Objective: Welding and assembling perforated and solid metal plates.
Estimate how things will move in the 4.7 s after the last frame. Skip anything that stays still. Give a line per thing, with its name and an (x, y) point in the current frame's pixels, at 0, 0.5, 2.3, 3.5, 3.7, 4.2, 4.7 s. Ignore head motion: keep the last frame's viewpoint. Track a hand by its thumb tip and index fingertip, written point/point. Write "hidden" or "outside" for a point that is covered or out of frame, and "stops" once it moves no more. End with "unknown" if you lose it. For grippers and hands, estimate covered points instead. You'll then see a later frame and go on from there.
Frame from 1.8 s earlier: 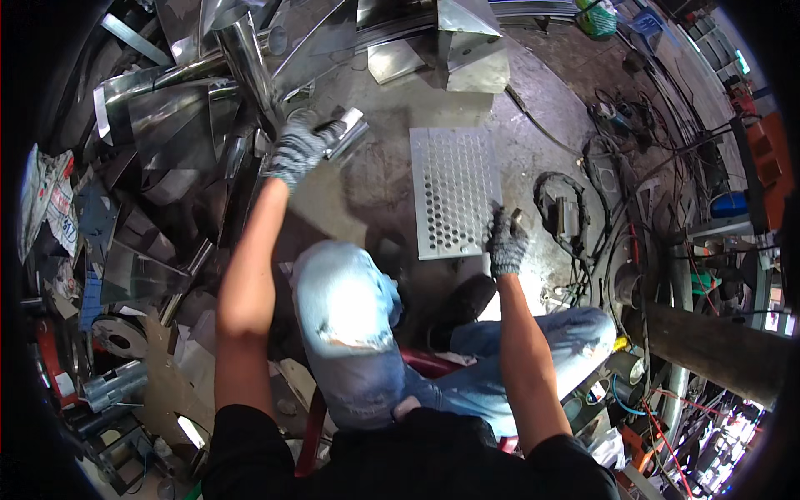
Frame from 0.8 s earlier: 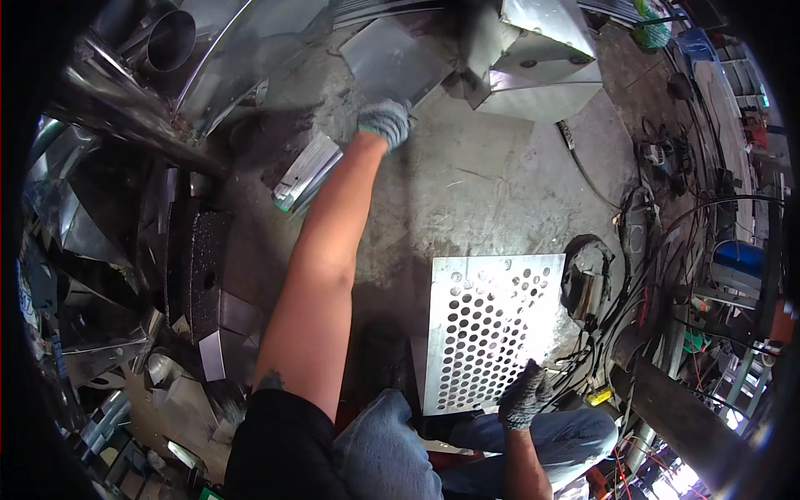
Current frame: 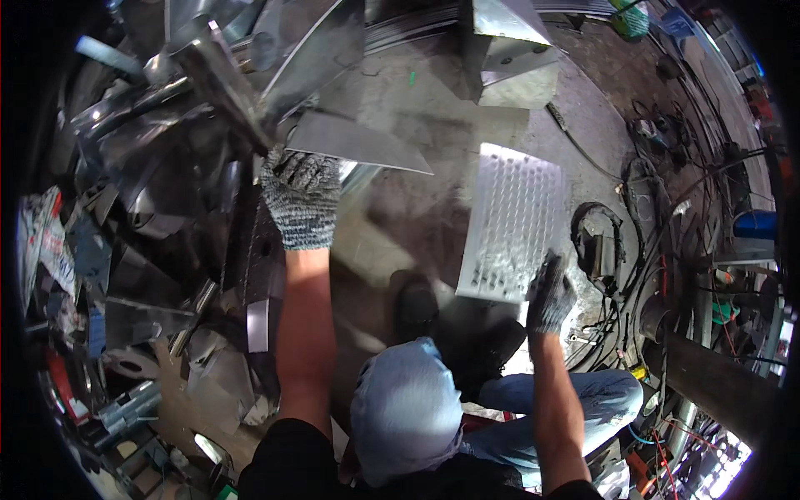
bent perforated metal plate: (512, 225) (504, 185) (509, 189) stops
solid steel plate with folded edge: (352, 145) (252, 207) (367, 234) (386, 239) (382, 239) (383, 242) (375, 243)
metal-handled hammer: hidden hidden hidden (683, 316) (573, 187) (390, 230) (411, 229)
left hand: (277, 147)/(285, 160) (219, 213)/(216, 203) (384, 268)/(368, 230) (378, 251)/(342, 240) (368, 253)/(334, 239) stops
right hand: (560, 260)/(546, 260) (566, 177)/(563, 189) (556, 429)/(561, 421) (655, 345)/(657, 333) (571, 260)/(564, 248) (405, 261)/(420, 256) (403, 253)/(413, 242)

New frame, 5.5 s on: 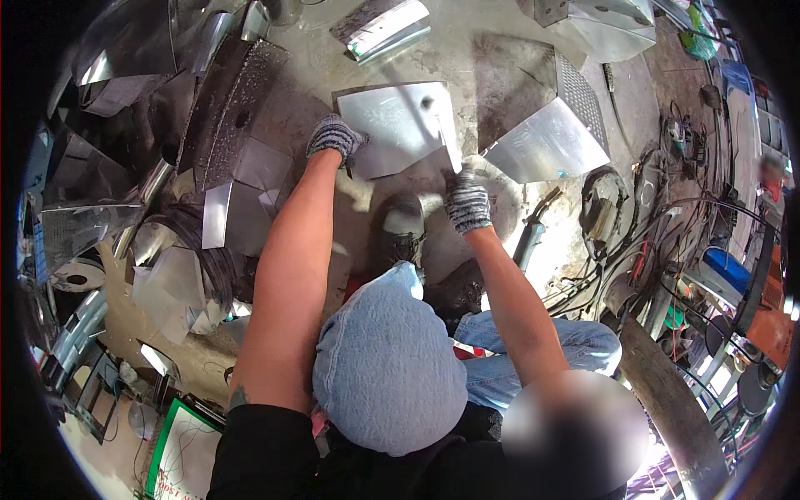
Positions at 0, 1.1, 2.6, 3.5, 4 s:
solid steel plate with folded edge: (394, 127) (392, 127) (618, 448) (564, 267) (384, 145)
metal-handled hammer: (448, 132) (436, 139) (479, 291) (479, 291) (461, 216)
right hand: (444, 173)/(456, 173) (455, 178)/(466, 175) (623, 418)/(641, 390) (630, 256)/(655, 237) (445, 237)/(461, 229)

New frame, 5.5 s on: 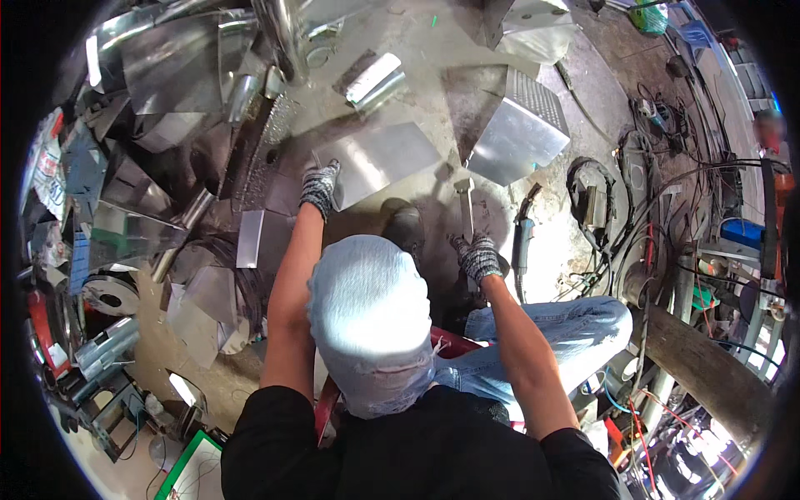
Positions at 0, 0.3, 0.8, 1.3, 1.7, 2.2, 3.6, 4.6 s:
bent perforated metal plate: (521, 125) (521, 125) (521, 125) (521, 125) (526, 127) (530, 133) (496, 193) (501, 188)
solid steel plate with folded edge: (375, 161) (367, 88) outside outside (413, 16) (402, 27) (491, 114) (457, 117)
metal-handled hammer: (468, 212) (451, 214) (449, 221) (447, 229) stops
left hand: (358, 160)/(351, 172) (332, 136)/(338, 148) (383, 63)/(416, 59) outside (362, 80)/(339, 62) (347, 92)/(313, 56) (470, 112)/(480, 101) (449, 125)/(460, 112)
right hand: (468, 240)/(478, 245) (437, 246)/(452, 247) (579, 175)/(572, 151) (702, 220)/(694, 210) (575, 133)/(581, 141) (574, 157)/(568, 153) (549, 240)/(544, 239) (555, 205)/(544, 218)

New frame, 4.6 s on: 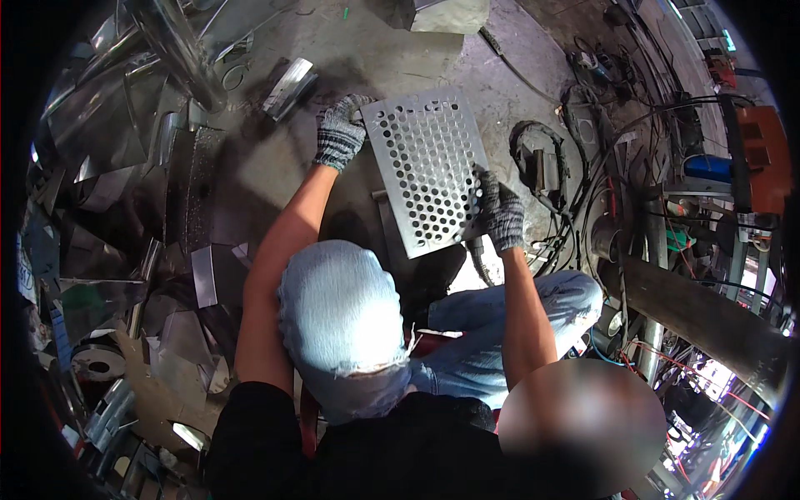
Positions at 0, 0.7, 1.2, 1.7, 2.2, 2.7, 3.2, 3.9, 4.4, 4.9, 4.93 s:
bent perforated metal plate: (428, 172) (428, 175) (439, 186) (441, 189) (441, 184) (404, 178) (446, 185) stops
left hand: (358, 121)/(368, 104) (370, 112)/(385, 96) (384, 115)/(399, 104) (369, 126)/(372, 113) (418, 138)/(401, 168) (374, 113)/(379, 116) (415, 106)/(408, 100) (410, 92)/(406, 94) (419, 101)/(413, 102) stops
right hand: (488, 178)/(480, 193) (484, 189)/(471, 202) (485, 201)/(476, 218) (479, 115)/(471, 135) (490, 126)/(479, 138) (466, 118)/(457, 124) (490, 118)/(480, 122) (484, 103)/(473, 119) (488, 119)/(483, 111) (484, 105)/(488, 122) (486, 106)/(489, 124)

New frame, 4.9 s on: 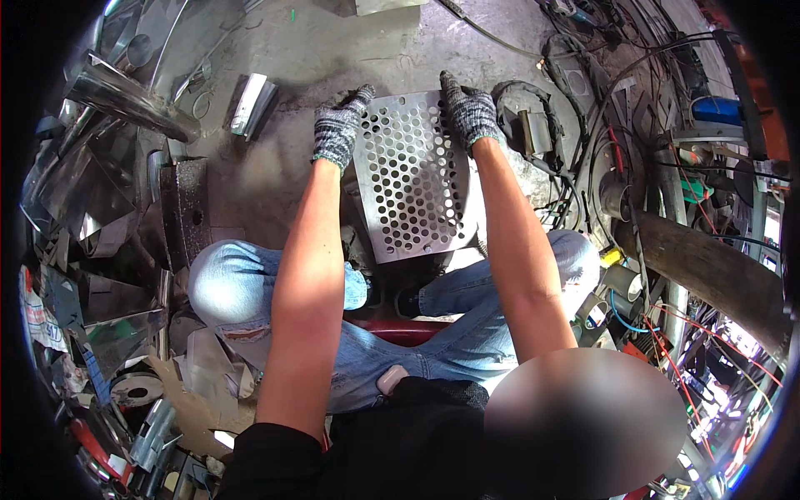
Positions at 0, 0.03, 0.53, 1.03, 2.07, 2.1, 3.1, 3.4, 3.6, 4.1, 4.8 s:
right hand: (444, 76)/(457, 92) (446, 76)/(459, 94) (450, 76)/(463, 90) (459, 81)/(472, 92) (465, 82)/(466, 103) stops

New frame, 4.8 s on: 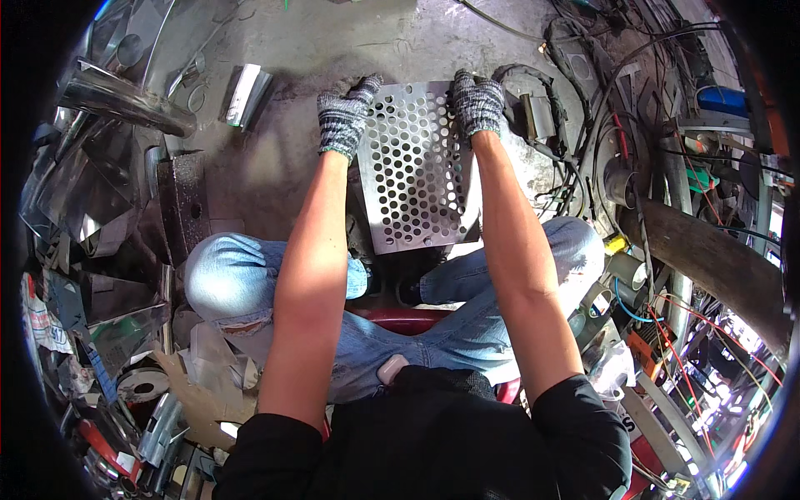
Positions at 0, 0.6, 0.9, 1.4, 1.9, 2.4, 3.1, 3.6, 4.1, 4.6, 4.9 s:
bent perforated metal plate: (414, 166) (411, 165) (417, 165) (416, 164) (414, 163) (416, 166) (410, 166) (412, 167) (403, 162) (357, 149) (326, 143)
left hand: (376, 81)/(373, 80) (378, 82)/(374, 79) (378, 83)/(375, 79) (370, 83)/(367, 78) (374, 81)/(371, 73) (376, 85)/(372, 78) (375, 85)/(372, 78) (375, 86)/(372, 80) (369, 82)/(368, 82) (341, 77)/(338, 74) (307, 81)/(308, 64)
right hand: (461, 71)/(463, 89) (458, 70)/(459, 87) (479, 58)/(486, 90) (504, 61)/(512, 63) (524, 94)/(526, 97) (460, 91)/(458, 91) (460, 72)/(460, 93) (462, 78)/(459, 93) (610, 69)/(599, 79) (545, 262)/(542, 266) (513, 235)/(513, 234)

